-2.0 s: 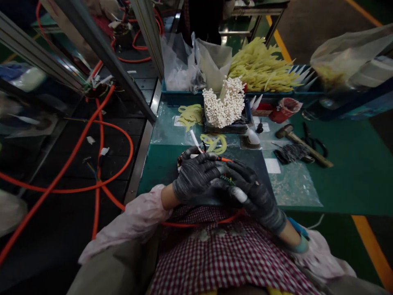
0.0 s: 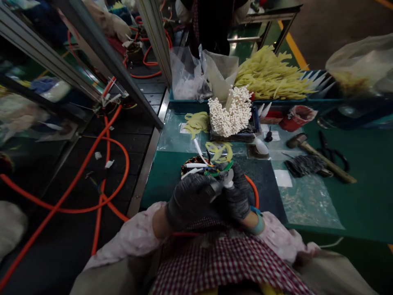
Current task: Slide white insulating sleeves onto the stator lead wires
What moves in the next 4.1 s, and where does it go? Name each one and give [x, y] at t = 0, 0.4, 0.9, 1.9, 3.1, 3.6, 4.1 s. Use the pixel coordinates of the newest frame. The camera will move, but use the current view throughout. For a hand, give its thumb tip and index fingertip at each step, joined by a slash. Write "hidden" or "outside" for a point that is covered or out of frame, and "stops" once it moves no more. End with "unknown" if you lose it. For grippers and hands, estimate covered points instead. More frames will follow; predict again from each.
stator with white sleeves and orange cable: [195, 170] [198, 170] [196, 173] [190, 183] [194, 184] [202, 185] [202, 185]
left hand: [215, 191]/[221, 189] [206, 179]/[207, 179] unknown
right hand: [220, 170]/[216, 165] [217, 172]/[214, 169] [217, 183]/[210, 179] [189, 201]/[183, 201] [200, 217]/[190, 216] [204, 202]/[203, 190] [205, 203]/[201, 187]

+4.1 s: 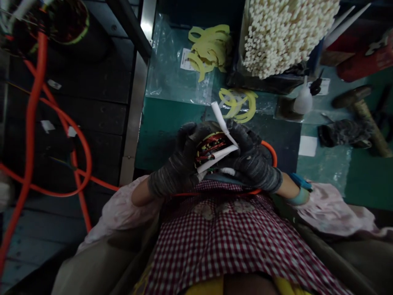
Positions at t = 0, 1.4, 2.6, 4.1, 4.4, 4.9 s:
stator with white sleeves and orange cable: [214, 151] [232, 145] [206, 131] stops
left hand: [208, 167]/[212, 128] [226, 157]/[231, 124] [207, 142]/[200, 99] [211, 150]/[211, 142] [212, 152]/[212, 144] [215, 150]/[219, 141]
right hand: [214, 171]/[210, 153] [230, 158]/[225, 143] [213, 136]/[208, 139] unknown

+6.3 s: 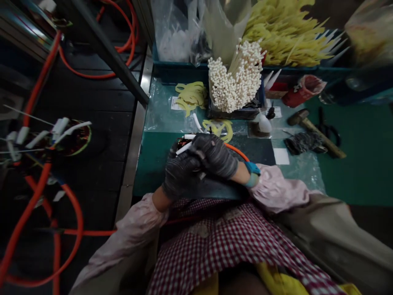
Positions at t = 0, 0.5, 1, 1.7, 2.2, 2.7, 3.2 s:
thin white cable tie: hidden hidden hidden hidden [219, 159] [209, 162] [200, 165]
left hand: [206, 167]/[205, 164] [184, 168]/[189, 167] [197, 164]/[194, 161] [198, 164]/[196, 161] [199, 166]/[196, 161] stops
right hand: [196, 147]/[191, 148] [192, 145]/[179, 134] [220, 98]/[219, 89] [219, 91]/[219, 86] [232, 148]/[238, 151] unknown

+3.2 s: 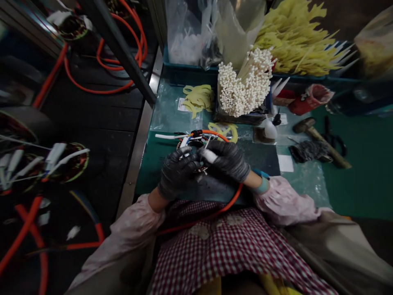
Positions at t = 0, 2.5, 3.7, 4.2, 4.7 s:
stator with white sleeves and orange cable: [195, 154] [208, 175] [225, 159] [223, 155] [221, 159]
small white glue bottle: [270, 130] [221, 198] [240, 166] [284, 135] [276, 129]
thin white cable tie: hidden [218, 208] hidden [216, 187] [209, 199]
thin white cable tie: [204, 168] [230, 186] [236, 183] [240, 174] [235, 184]
left hand: [201, 170]/[201, 164] [204, 175]/[203, 157] [237, 141]/[230, 143] [229, 149]/[225, 143] [226, 163]/[230, 147]
right hand: [200, 153]/[196, 156] [212, 193]/[214, 185] [234, 162]/[238, 155] [280, 139]/[277, 131] [251, 162]/[249, 156]

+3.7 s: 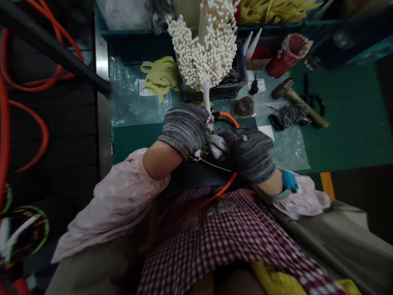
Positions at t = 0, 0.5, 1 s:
small white glue bottle: [217, 147] [258, 104] [248, 99]
thin white cable tie: hidden [197, 174] [190, 188]
thin white cable tie: [216, 166] [220, 155] [215, 168]
left hand: [209, 121]/[204, 124] [203, 132]/[199, 126] [203, 148]/[204, 129]
right hand: [210, 145]/[215, 136] [255, 110]/[252, 101] [227, 141]/[226, 135]

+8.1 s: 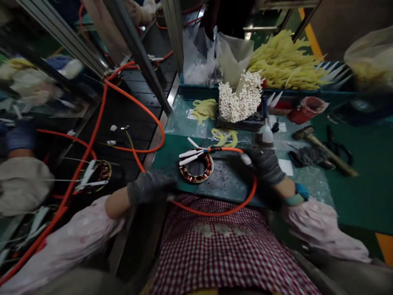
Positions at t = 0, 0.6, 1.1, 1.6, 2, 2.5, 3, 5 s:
stator with white sleeves and orange cable: [196, 166] [200, 162] [199, 161] [200, 160] [206, 160] [205, 155] [201, 157] [199, 158]
left hand: [176, 189]/[176, 185] [197, 174]/[198, 173] [217, 150]/[219, 144] [218, 148]/[219, 139] [220, 165]/[226, 163] [220, 159]/[213, 154] [205, 132]/[203, 133] [200, 162]/[200, 149]
right hand: [239, 155]/[236, 151] [212, 170]/[207, 164] [238, 150]/[234, 145] [216, 186]/[211, 184] [230, 173]/[235, 173] [225, 153]/[220, 154] [212, 168]/[208, 159] [193, 174]/[190, 167]

